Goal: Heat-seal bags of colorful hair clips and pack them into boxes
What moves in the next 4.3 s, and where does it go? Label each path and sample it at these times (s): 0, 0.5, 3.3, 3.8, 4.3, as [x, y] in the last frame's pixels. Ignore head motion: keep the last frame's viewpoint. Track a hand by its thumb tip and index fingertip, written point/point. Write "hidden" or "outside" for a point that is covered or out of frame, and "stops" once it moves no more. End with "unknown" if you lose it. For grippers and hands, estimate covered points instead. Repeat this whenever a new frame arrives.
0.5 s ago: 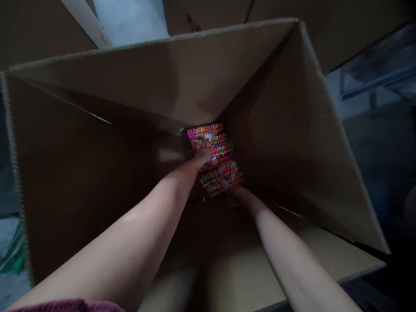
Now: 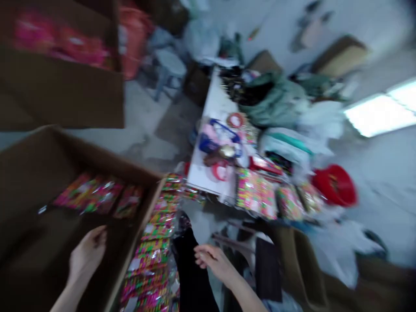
bag of colorful hair clips: [257, 193] [287, 197] outside [32, 248] [46, 236]
bag of colorful hair clips: [290, 202] [322, 206] [145, 262] [102, 251] [73, 243]
left hand: [109, 230]/[115, 224] [298, 210]/[292, 207] outside [47, 251]/[54, 245] [91, 241]/[91, 239]
right hand: [203, 258]/[197, 256] [318, 220]/[313, 221] [167, 246]/[171, 251] unknown

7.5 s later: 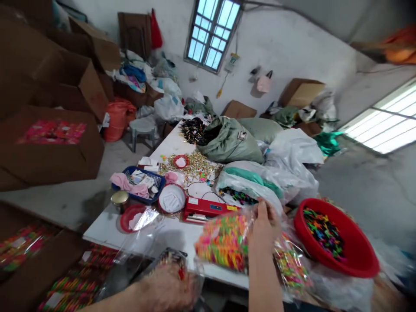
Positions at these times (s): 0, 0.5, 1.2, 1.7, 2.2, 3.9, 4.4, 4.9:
bag of colorful hair clips: hidden hidden [220, 265] [214, 266] [218, 249] hidden [176, 244] [199, 225]
bag of colorful hair clips: [226, 241] [211, 209] [198, 183] [198, 183] [198, 183] [198, 183] [198, 183] [210, 173]

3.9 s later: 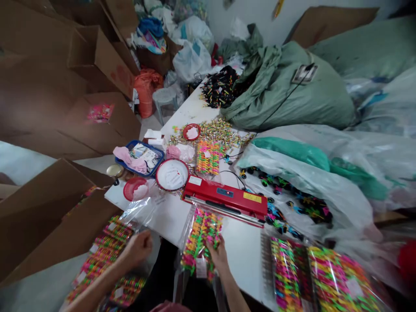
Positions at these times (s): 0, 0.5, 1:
bag of colorful hair clips: hidden [165, 221] [145, 220]
bag of colorful hair clips: [209, 158] [209, 158] [213, 146]
left hand: [144, 248]/[149, 244] [141, 240]/[147, 239] [153, 170]/[149, 180]

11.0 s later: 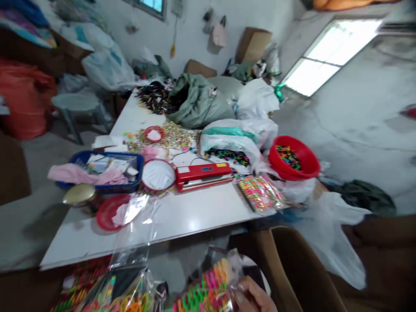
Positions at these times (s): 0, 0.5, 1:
bag of colorful hair clips: hidden [220, 210] [239, 192]
bag of colorful hair clips: hidden [277, 199] [279, 176]

